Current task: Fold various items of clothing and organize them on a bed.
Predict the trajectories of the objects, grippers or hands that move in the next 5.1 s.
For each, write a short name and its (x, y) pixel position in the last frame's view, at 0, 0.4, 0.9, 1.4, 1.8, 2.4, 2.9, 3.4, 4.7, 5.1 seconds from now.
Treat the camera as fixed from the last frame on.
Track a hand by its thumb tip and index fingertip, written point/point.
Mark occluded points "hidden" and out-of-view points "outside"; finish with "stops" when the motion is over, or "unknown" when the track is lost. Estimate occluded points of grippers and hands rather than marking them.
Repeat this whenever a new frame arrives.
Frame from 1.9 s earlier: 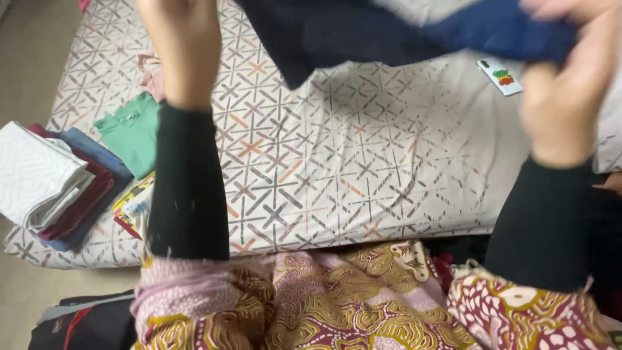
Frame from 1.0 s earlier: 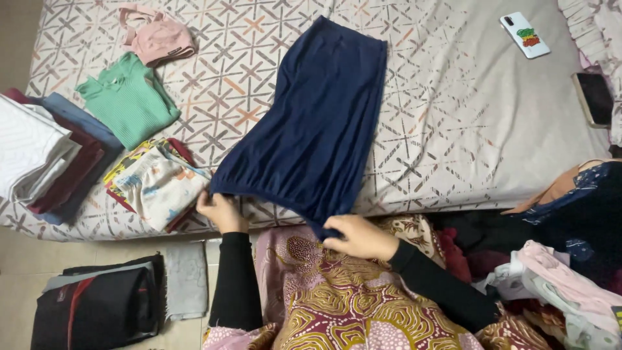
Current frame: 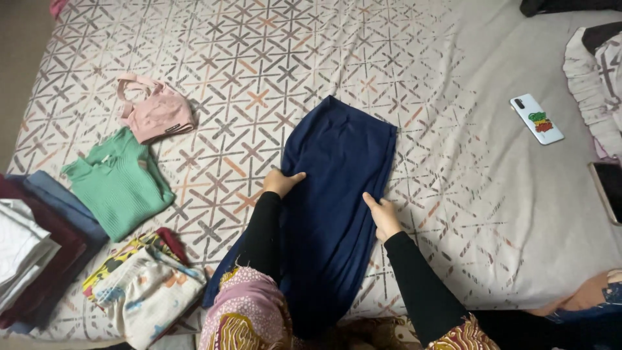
navy blue garment: (326, 209) (360, 102) (346, 244) (338, 257) (348, 254) (336, 250) (307, 247) (260, 298) outside outside
left hand: (302, 174)/(280, 175) (271, 64)/(274, 65) (295, 293)/(286, 296) (295, 264)/(272, 258) (303, 231)/(298, 207) (314, 271)/(317, 261) (295, 273)/(266, 271) (224, 312)/(233, 298) outside (250, 246)/(239, 234)
right hand: (366, 194)/(364, 198) (465, 96)/(453, 91) (394, 297)/(399, 302) (366, 261)/(384, 258) (389, 229)/(398, 216) (365, 236)/(375, 220) (320, 261)/(326, 245) (261, 300)/(271, 257) (63, 276)/(59, 268) (295, 232)/(290, 228)

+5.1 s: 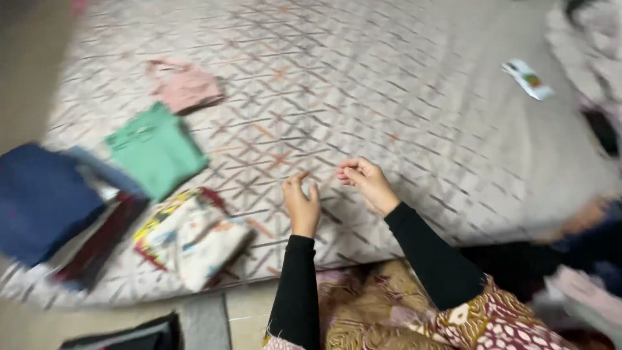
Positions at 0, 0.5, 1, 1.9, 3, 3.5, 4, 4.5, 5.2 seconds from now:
small light pink top: (589, 297) (589, 297) (597, 312) (452, 222) (439, 274) (474, 162) (374, 166) (369, 171) (436, 128)
left hand: (309, 185)/(299, 175) (510, 271)/(517, 260) (505, 280)/(497, 263) (328, 215)/(337, 217) (366, 225)/(375, 206) (337, 131)/(335, 114) (307, 221)/(296, 225) (291, 238)/(286, 235) unknown
right hand: (347, 170)/(341, 168) (525, 266)/(532, 263) (530, 257)/(528, 250) (579, 198)/(560, 199) (589, 211)/(564, 216) (507, 207)/(537, 217) (395, 206)/(395, 193) (443, 167)/(438, 161) (575, 119)/(565, 122)

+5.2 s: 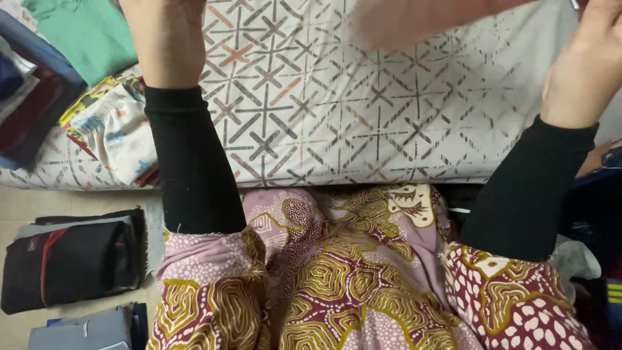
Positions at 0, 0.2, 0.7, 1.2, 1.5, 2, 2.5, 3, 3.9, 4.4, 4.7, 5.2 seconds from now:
small light pink top: (428, 17) (376, 13) (361, 117) (348, 119) (357, 110) (357, 110) (357, 110) (355, 112) (354, 132) (354, 134) (354, 144) (358, 145)
right hand: (591, 2)/(578, 8) (524, 39)/(525, 24) (441, 171)/(441, 164) (380, 113)/(378, 110) (341, 102)/(333, 89) (369, 100)/(371, 77) (407, 154)/(422, 126) (435, 134)/(432, 129) (449, 133)/(454, 139) (434, 117)/(432, 114) (446, 133)/(437, 130) (423, 132)/(441, 131)

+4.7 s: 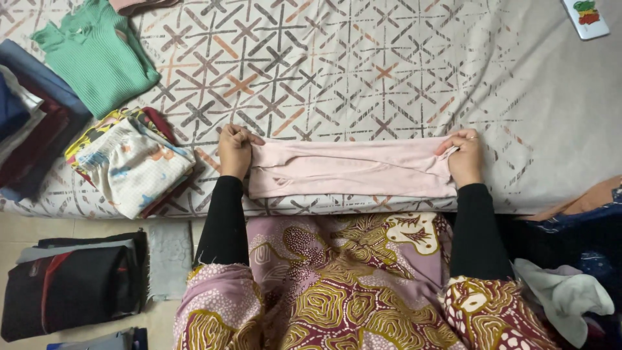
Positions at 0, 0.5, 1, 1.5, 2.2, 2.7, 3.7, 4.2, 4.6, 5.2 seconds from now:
small light pink top: (352, 168) (358, 167) (301, 165) (261, 161) (111, 157) (135, 141) (132, 148) stops
black boxer briefs with HELLO waistband: hidden hidden hidden hidden hidden hidden (482, 219) (429, 155) (367, 146) (372, 143)
left hand: (246, 143)/(258, 141) (371, 179)/(368, 150) (267, 143)/(264, 146) (243, 149)/(284, 150) (107, 158)/(91, 159) (178, 149)/(132, 143) (464, 225)/(477, 208) (402, 135)/(407, 139) (304, 119)/(288, 116) (314, 134)/(305, 127)
right hand: (448, 152)/(439, 150) (424, 152)/(443, 151) (290, 162)/(292, 150) (281, 187)/(273, 178) (169, 205)/(147, 200) (264, 187)/(256, 181) (506, 211)/(511, 207) (447, 188)/(463, 145) (409, 145)/(408, 134) (416, 141)/(421, 133)

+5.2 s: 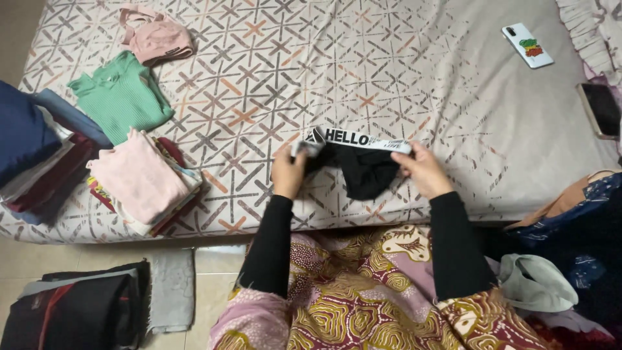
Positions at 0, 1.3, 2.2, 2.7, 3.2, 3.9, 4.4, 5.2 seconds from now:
black boxer briefs with HELLO waistband: (355, 160) (336, 130) (348, 191) (335, 73) (338, 155) (330, 152) (319, 141) (330, 157)
left hand: (304, 154)/(296, 148) (266, 193)/(270, 178) (349, 189)/(335, 150) (303, 106)/(298, 93) (324, 195)/(314, 190) (315, 154)/(303, 156) (292, 139)/(294, 138) (314, 166)/(306, 148)
right hand: (394, 157)/(398, 151) (400, 168)/(396, 160) (376, 169)/(368, 165) (392, 96)/(388, 84) (381, 182)/(379, 182) (355, 138)/(375, 139) (314, 184)/(308, 174) (319, 168)/(318, 145)

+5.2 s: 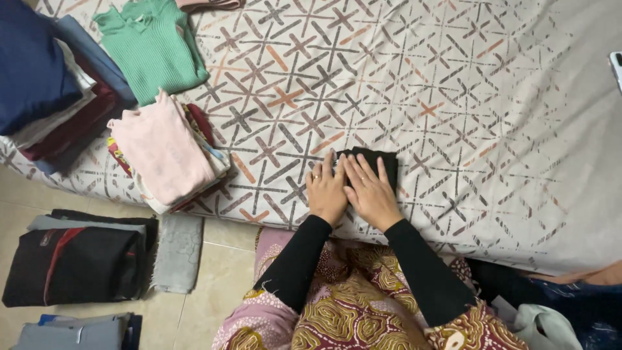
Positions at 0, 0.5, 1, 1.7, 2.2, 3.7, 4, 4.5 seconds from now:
black boxer briefs with HELLO waistband: (367, 173) (361, 165) outside (212, 25) stops
pale green baby cloth with ties: (546, 329) (546, 329) (546, 329) (546, 329) (523, 323) (393, 220) (418, 62) (359, 140)
left hand: (345, 175)/(340, 152) (355, 162)/(340, 160) (216, 109)/(200, 99) (332, 155)/(330, 145) (436, 271)/(457, 266) (344, 161)/(327, 98) (357, 1)/outside (325, 196)/(318, 167)
right hand: (350, 180)/(355, 154) (340, 195)/(363, 156) (249, 40)/(240, 15) (348, 147)/(347, 141) (491, 280)/(530, 284) (482, 178)/(460, 172) (517, 20)/(501, 41) (381, 192)/(393, 189)

